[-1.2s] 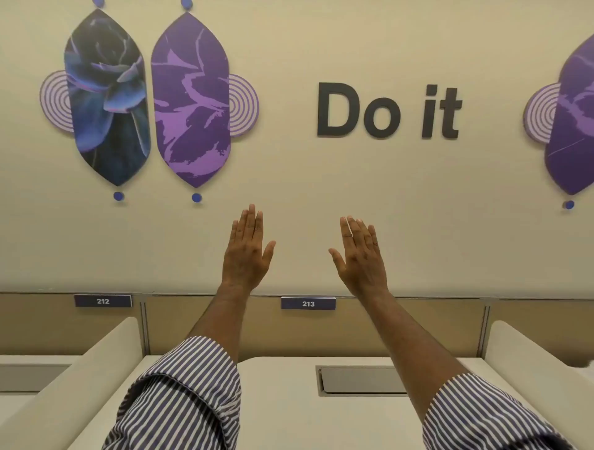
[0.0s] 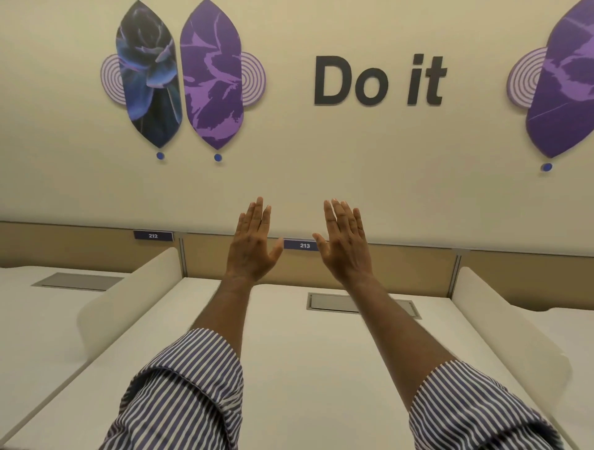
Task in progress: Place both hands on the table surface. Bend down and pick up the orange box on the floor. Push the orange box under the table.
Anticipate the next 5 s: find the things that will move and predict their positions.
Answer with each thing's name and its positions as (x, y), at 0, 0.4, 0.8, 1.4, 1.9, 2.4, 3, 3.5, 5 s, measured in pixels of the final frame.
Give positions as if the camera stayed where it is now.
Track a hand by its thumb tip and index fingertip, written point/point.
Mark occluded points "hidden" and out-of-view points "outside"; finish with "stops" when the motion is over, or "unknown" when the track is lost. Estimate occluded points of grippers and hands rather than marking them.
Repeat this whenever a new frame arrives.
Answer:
left hand: (279, 241)/(265, 208) (258, 266)/(239, 227) (244, 339)/(225, 291) outside outside outside outside outside unknown
right hand: (319, 234)/(331, 205) (306, 267)/(320, 231) (297, 347)/(315, 302) outside outside outside outside outside unknown

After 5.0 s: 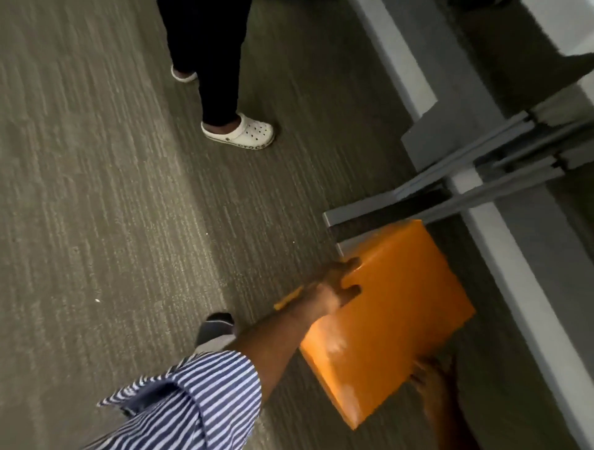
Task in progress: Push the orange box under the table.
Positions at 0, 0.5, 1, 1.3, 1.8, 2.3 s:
orange box: hidden hidden (377, 309) (374, 304) (374, 296) (385, 284)

